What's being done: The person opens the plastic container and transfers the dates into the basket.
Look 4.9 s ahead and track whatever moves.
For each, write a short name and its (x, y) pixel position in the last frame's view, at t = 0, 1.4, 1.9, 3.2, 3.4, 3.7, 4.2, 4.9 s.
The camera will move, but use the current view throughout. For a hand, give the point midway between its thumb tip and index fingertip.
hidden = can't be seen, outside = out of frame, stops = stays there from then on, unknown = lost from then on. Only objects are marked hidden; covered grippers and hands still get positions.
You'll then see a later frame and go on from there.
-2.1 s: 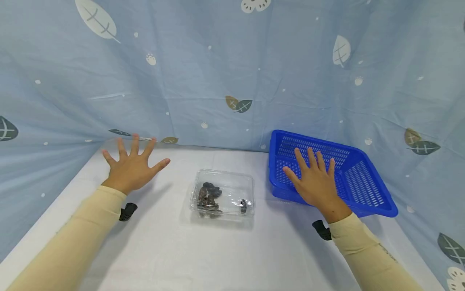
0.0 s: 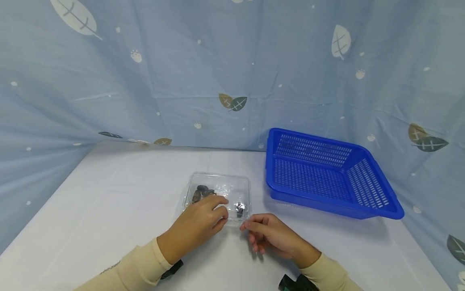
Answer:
left hand: (222, 220) (223, 217) (200, 221) (190, 222) stops
right hand: (240, 232) (242, 224) (238, 224) (204, 226) stops

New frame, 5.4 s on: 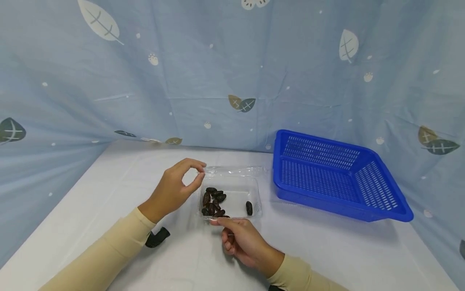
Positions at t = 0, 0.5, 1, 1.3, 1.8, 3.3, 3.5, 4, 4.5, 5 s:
dark brown date: (219, 213) (219, 213) (219, 213) (219, 213) (219, 213) (219, 213) (211, 217) (212, 220) stops
left hand: (201, 175) (202, 147) (199, 161) (197, 170) (197, 173) (199, 174) (198, 174) (198, 178) (201, 187) (203, 190)
right hand: (210, 224) (209, 226) (205, 230) (196, 250) (216, 215) (212, 224) (212, 224) (213, 223) (214, 225) (217, 226)

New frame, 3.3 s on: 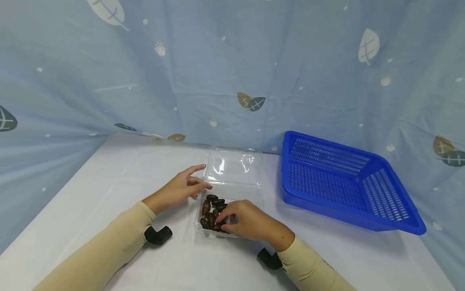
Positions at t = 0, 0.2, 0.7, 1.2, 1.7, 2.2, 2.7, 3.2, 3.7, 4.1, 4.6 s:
dark brown date: (219, 226) (220, 225) (221, 228) (221, 228) (222, 228) (257, 180) (302, 166) (309, 175) (308, 184) (309, 189) (311, 194)
left hand: (204, 175) (203, 175) (203, 179) (206, 188) (208, 192) stops
right hand: (217, 228) (217, 229) (218, 228) (220, 231) (222, 232) (258, 183) (302, 169) (309, 179) (309, 187) (311, 191) (308, 177)

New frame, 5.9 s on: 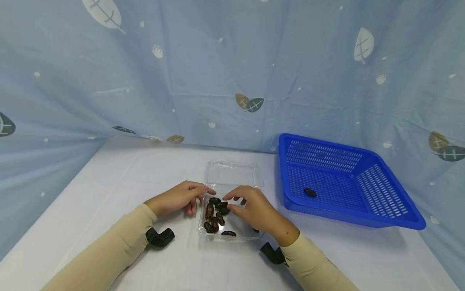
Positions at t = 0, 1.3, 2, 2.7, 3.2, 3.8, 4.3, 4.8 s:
dark brown date: (225, 211) (228, 211) (229, 211) (255, 180) (307, 167) (313, 181) (312, 188) (313, 191)
right hand: (223, 206) (225, 216) (226, 215) (255, 184) (307, 169) (314, 184) (313, 190) (315, 191)

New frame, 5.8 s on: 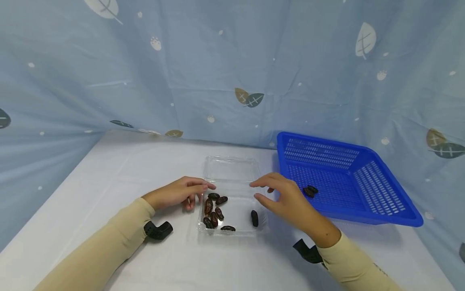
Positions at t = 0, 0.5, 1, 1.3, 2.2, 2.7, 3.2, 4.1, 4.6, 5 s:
dark brown date: (219, 214) (219, 214) (219, 214) (219, 213) (222, 210) (226, 199) (264, 170) (316, 169) (315, 179) (313, 184)
right hand: (251, 193) (220, 204) (215, 214) (216, 216) (219, 213) (223, 201) (265, 172) (318, 172) (316, 182) (315, 185)

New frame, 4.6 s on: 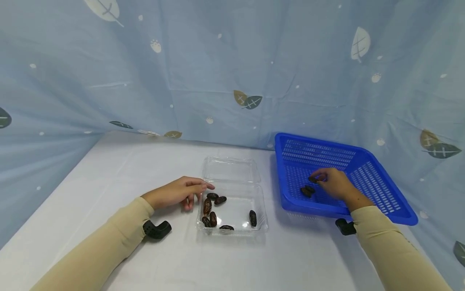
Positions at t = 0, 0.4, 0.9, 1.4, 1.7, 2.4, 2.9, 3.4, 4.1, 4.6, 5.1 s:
dark brown date: (213, 219) (213, 219) (213, 219) (213, 219) (213, 219) (213, 219) (213, 219) (213, 219) (214, 220) (216, 221) (217, 211)
right hand: (314, 182) (313, 185) (312, 185) (299, 171) (274, 180) (226, 195) (212, 206) (210, 215) (211, 219) (214, 224) (217, 212)

